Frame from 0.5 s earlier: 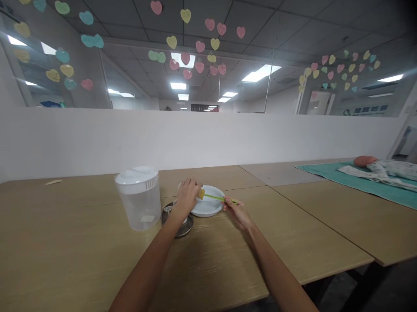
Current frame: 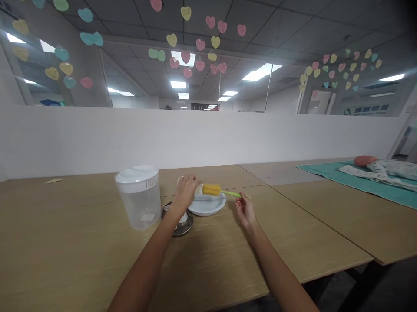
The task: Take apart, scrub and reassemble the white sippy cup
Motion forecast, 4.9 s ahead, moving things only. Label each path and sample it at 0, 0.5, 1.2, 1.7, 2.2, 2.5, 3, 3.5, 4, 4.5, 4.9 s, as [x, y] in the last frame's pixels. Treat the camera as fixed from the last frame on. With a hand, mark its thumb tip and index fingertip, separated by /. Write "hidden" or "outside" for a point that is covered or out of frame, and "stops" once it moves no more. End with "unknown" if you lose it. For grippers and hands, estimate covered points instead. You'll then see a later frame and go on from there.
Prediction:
clear sippy cup body with white handles: [193, 187] [213, 214] [211, 230] stops
yellow sponge brush with green handle: [223, 192] [230, 206] [226, 213] stops
clear silicone spout with straw: hidden hidden hidden [175, 212] [183, 196] [202, 181] [210, 190] [214, 191] stops
thin wire straw brush: hidden hidden [210, 202] [210, 202] [212, 201] [230, 201] [225, 197] stops
left hand: [191, 189]/[202, 183] [218, 214]/[215, 194] [202, 215]/[203, 203] [177, 220]/[178, 215] [178, 197]/[178, 195] [197, 183]/[199, 184] [205, 191]/[208, 192] [212, 195]/[212, 197] stops
right hand: [241, 193]/[240, 195] [229, 208]/[231, 209] [229, 204]/[229, 197] [224, 203]/[222, 202] [226, 200]/[225, 203] [249, 195]/[247, 199] [246, 193]/[245, 197] [235, 194]/[236, 193] stops

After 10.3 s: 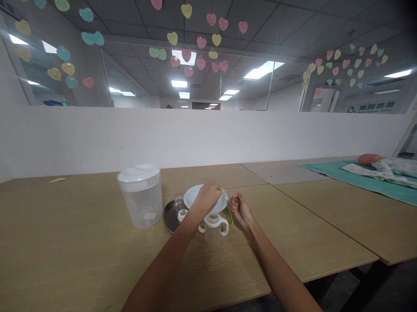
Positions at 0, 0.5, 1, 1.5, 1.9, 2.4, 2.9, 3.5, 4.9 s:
clear silicone spout with straw: [223, 192] [222, 193] [216, 192] [216, 193] [216, 194] [216, 194] [220, 189] [217, 187] [211, 185]
thin wire straw brush: [229, 196] [229, 197] [227, 198] [226, 197] [225, 197] [223, 197] [229, 194] [233, 195] [248, 198]
left hand: [215, 194]/[217, 195] [215, 194]/[217, 196] [208, 194]/[210, 195] [211, 197]/[211, 198] [209, 195]/[210, 197] [208, 194]/[209, 196] [215, 190]/[215, 191] [210, 186]/[211, 187] [204, 184]/[204, 186]
right hand: [238, 190]/[235, 198] [240, 190]/[235, 199] [248, 189]/[241, 206] [240, 189]/[238, 204] [237, 191]/[237, 205] [227, 195]/[230, 207] [233, 193]/[235, 204] [240, 193]/[243, 202] [253, 194]/[255, 203]

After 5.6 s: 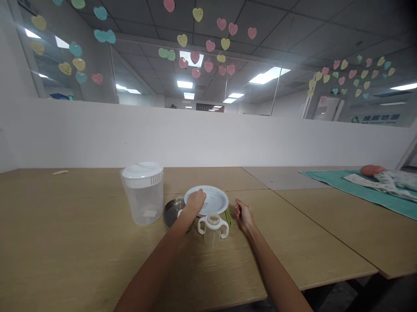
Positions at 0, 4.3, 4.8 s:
white screw-on lid ring: [180, 214] [251, 214] [248, 211]
right hand: [235, 199]/[237, 207] [244, 213]/[252, 207] [238, 210]/[249, 202]

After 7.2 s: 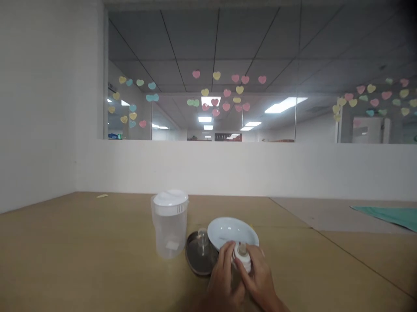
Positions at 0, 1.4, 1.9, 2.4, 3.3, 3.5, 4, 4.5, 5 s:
right hand: [238, 260]/[239, 248] [243, 262]/[242, 250] [241, 260]/[240, 247] [241, 258]/[242, 244] [242, 258]/[240, 245] [243, 258]/[240, 245] [243, 260]/[242, 246] [248, 258]/[241, 243] [244, 255]/[240, 246]

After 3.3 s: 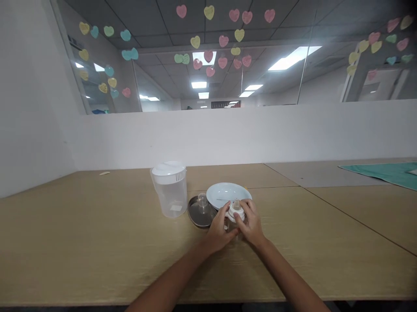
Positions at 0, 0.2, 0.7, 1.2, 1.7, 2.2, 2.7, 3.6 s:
left hand: [239, 230]/[230, 203] [239, 230]/[231, 204] [240, 230]/[233, 205] [241, 232]/[230, 204] [240, 232]/[230, 204] [241, 231]/[233, 207] [240, 229]/[229, 213] [238, 230]/[229, 203]
right hand: [235, 214]/[234, 204] [236, 214]/[233, 205] [235, 215]/[235, 205] [240, 214]/[234, 203] [237, 212]/[234, 205] [241, 213]/[237, 203] [241, 218]/[243, 211] [237, 213]/[235, 207]

